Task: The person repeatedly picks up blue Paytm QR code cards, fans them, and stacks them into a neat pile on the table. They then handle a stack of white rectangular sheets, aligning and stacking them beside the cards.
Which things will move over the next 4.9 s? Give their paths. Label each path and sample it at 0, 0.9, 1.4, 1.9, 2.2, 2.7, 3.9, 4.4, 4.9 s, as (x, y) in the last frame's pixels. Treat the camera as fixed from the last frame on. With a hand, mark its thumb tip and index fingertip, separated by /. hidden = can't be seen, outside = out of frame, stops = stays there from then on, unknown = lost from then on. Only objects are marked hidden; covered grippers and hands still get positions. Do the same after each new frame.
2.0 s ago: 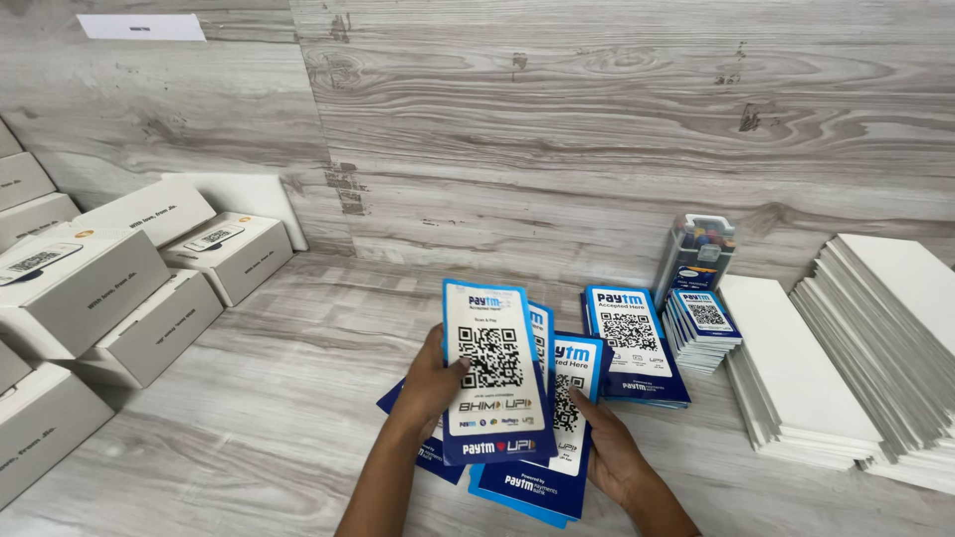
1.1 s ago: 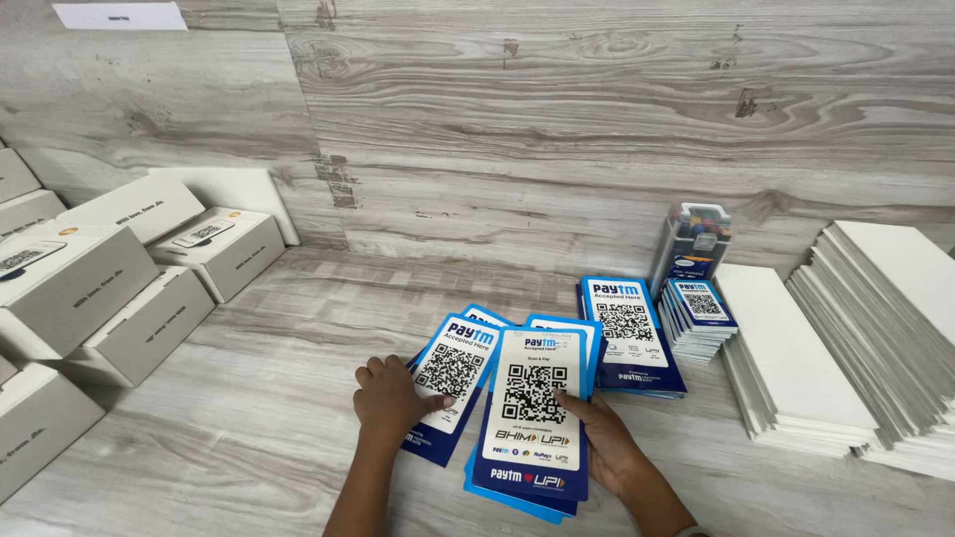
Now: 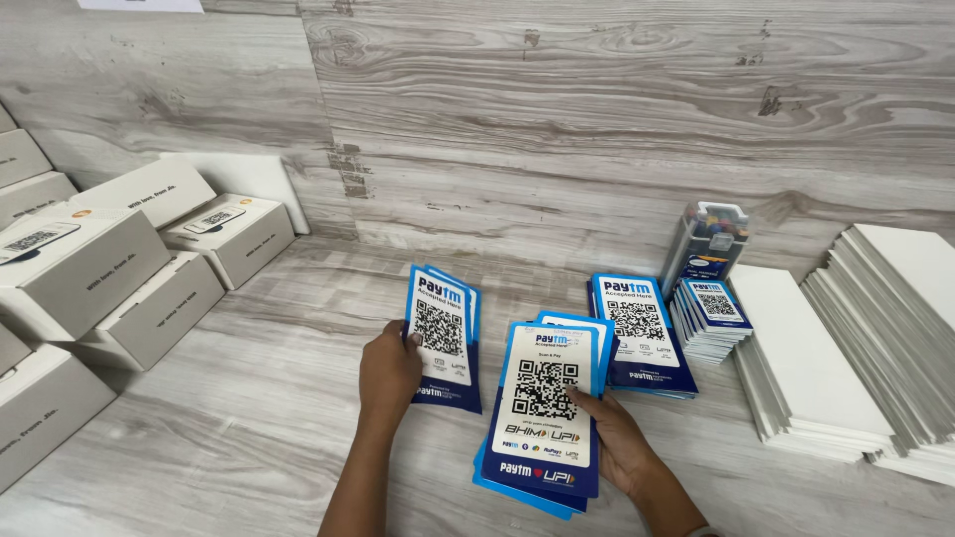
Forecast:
stack of blue Paytm QR cards: (546, 413) (582, 332) (598, 362) (588, 372) (587, 369) (591, 357) (639, 327) stops
few blue Paytm QR cards: (442, 336) (612, 336) hidden hidden hidden hidden hidden hidden hidden
left hand: (415, 332)/(406, 323) (540, 354)/(534, 314) (553, 371)/(544, 308) (556, 343)/(556, 326) (543, 351)/(553, 356) (544, 378)/(546, 379) (613, 337)/(612, 349) (648, 405)/(615, 336) (613, 385)/(602, 347)
right hand: (571, 390)/(560, 385) (600, 359)/(594, 355) (589, 365)/(592, 360) (588, 372)/(604, 355) (575, 382)/(582, 367) (576, 384)/(576, 381) (663, 388)/(688, 359) (656, 390)/(681, 358) (656, 398)/(680, 364)

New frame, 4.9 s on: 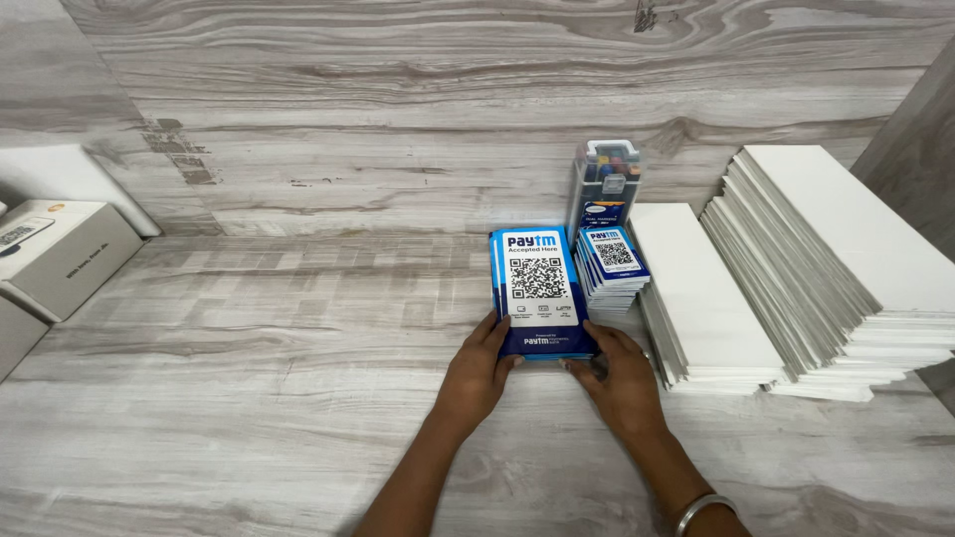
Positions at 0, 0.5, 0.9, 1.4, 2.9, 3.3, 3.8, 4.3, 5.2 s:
bundle of white rectangular sheets: (843, 224) (843, 224) (843, 224) (843, 224) (747, 249) (719, 255) (713, 248) (760, 258) (760, 258)
left hand: (520, 358)/(506, 317) (519, 364)/(509, 324) (529, 352)/(511, 313) (729, 394)/(731, 364) (689, 356)/(673, 319) (682, 355)/(667, 317) (686, 353)/(667, 315) (724, 380)/(684, 317) (711, 373)/(703, 323)
right hand: (565, 365)/(587, 322) (568, 365)/(581, 326) (576, 378)/(593, 332) (806, 267)/(931, 197) (696, 293)/(778, 255) (671, 300)/(744, 261) (655, 299)/(723, 256) (769, 257)/(851, 199) (800, 268)/(879, 238)

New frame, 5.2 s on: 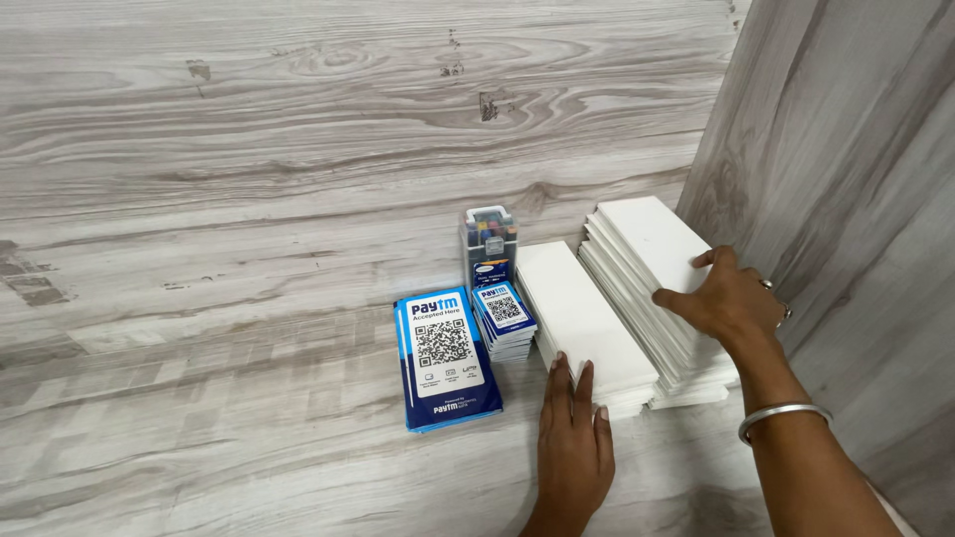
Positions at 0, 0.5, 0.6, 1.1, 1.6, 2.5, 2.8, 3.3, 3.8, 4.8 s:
bundle of white rectangular sheets: (671, 261) (619, 248) (600, 260) (573, 299) (573, 302) (740, 291) (812, 291) (825, 296) (849, 309) (767, 312)
single white rectangular sheet: hidden hidden hidden (644, 269) (644, 269) (644, 269) (644, 269) (647, 301) (654, 265) (700, 307)
left hand: (600, 408)/(585, 364) (601, 405)/(569, 359) (600, 405)/(561, 358) (601, 411)/(560, 360) (608, 411)/(560, 359) (646, 432)/(628, 385) (691, 397)/(657, 349) (691, 372)/(680, 383) (647, 312)/(630, 291) (747, 345)/(657, 321)
right hand: (653, 301)/(704, 268) (607, 300)/(660, 265) (592, 313)/(645, 276) (562, 347)/(607, 301) (558, 347)/(609, 301) (739, 336)/(725, 317) (787, 332)/(760, 319) (795, 327)/(758, 322) (829, 321)/(763, 319) (755, 327)/(708, 339)

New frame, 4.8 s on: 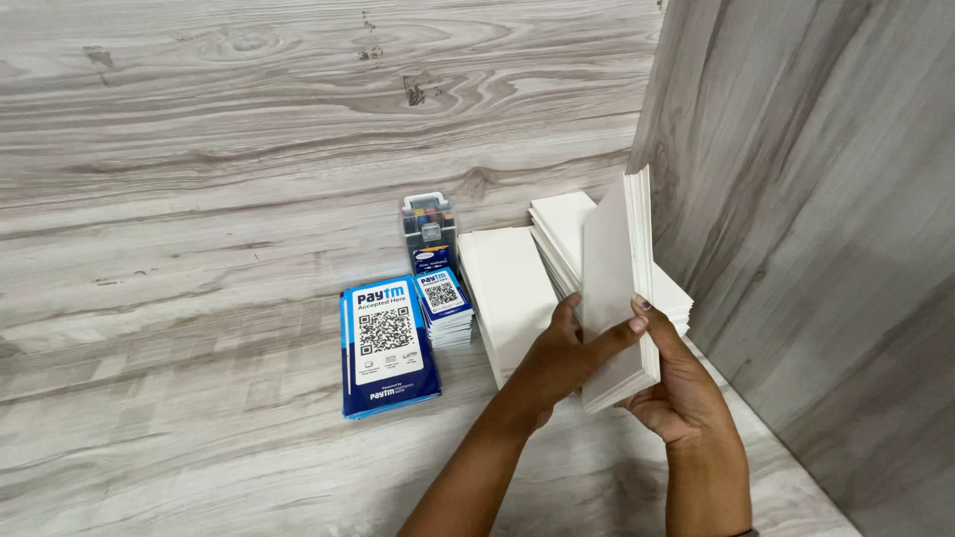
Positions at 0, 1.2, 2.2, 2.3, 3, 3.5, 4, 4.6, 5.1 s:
bundle of white rectangular sheets: (619, 286) (537, 297) (500, 287) (500, 288) (500, 293) stops
left hand: (635, 321)/(574, 301) (511, 402)/(499, 357) (508, 421)/(485, 364) (509, 423)/(486, 364) (508, 426)/(494, 365) (509, 432)/(498, 366) (509, 427)/(497, 364) stops
right hand: (648, 304)/(620, 318) (524, 348)/(571, 313) (475, 326)/(527, 286) (471, 323)/(529, 287) (450, 290)/(511, 238) (451, 279)/(508, 242) (457, 285)/(509, 242) stops

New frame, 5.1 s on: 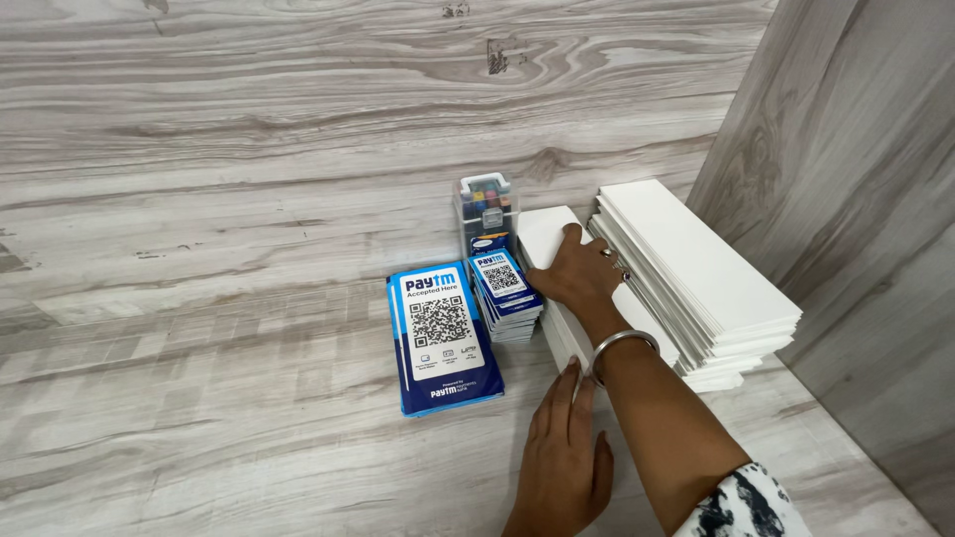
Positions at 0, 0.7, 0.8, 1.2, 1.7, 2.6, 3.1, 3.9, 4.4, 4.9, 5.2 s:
bundle of white rectangular sheets: (579, 289) (572, 289) (577, 289) (575, 295) (575, 292) (572, 294) (569, 294) (581, 297) (582, 292) (600, 292) (604, 291)
left hand: (603, 441)/(587, 375) (601, 442)/(587, 376) (601, 445)/(586, 373) (599, 438)/(587, 369) (596, 440)/(589, 374) (601, 444)/(600, 376) (602, 442)/(599, 376) (597, 437)/(599, 374) (583, 428)/(570, 363) (605, 391)/(566, 348) (615, 385)/(564, 347)
right hand: (529, 280)/(574, 230) (526, 282)/(574, 230) (521, 278)/(572, 229) (511, 255)/(557, 211) (517, 258)/(560, 213) (514, 258)/(553, 213) (513, 258)/(538, 210) (523, 255)/(566, 193) (597, 349)/(631, 301) (693, 309)/(646, 301) (693, 308)/(643, 298)

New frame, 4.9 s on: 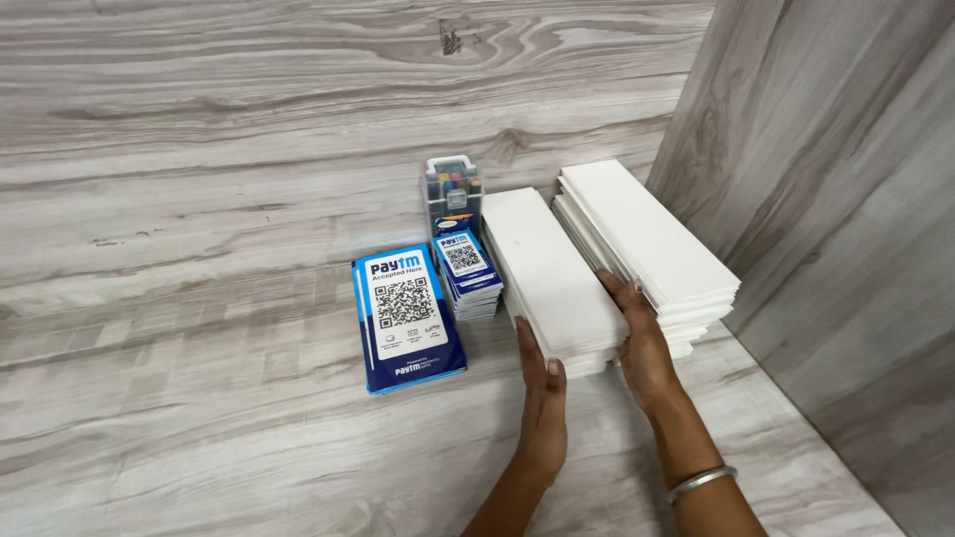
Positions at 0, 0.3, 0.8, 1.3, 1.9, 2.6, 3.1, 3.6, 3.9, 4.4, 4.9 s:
bundle of white rectangular sheets: (645, 228) (645, 228) (645, 228) (645, 228) (645, 228) (645, 228) (638, 228) (638, 220) (560, 230) (545, 250) (549, 253)
left hand: (554, 360)/(522, 321) (562, 354)/(520, 320) (578, 378)/(524, 316) (557, 370)/(526, 316) (564, 370)/(520, 313) (581, 370)/(563, 319) (570, 371)/(565, 321) (564, 365)/(565, 320) (564, 364)/(531, 316) (587, 375)/(525, 315) (597, 365)/(576, 313)
right hand: (636, 281)/(598, 275) (636, 280)/(595, 273) (653, 306)/(610, 281) (626, 320)/(611, 319) (627, 323)/(614, 316) (633, 267)/(682, 215) (609, 259)/(665, 216) (611, 243)/(671, 207) (545, 259)/(604, 213) (516, 288)/(573, 244) (641, 270)/(646, 257)

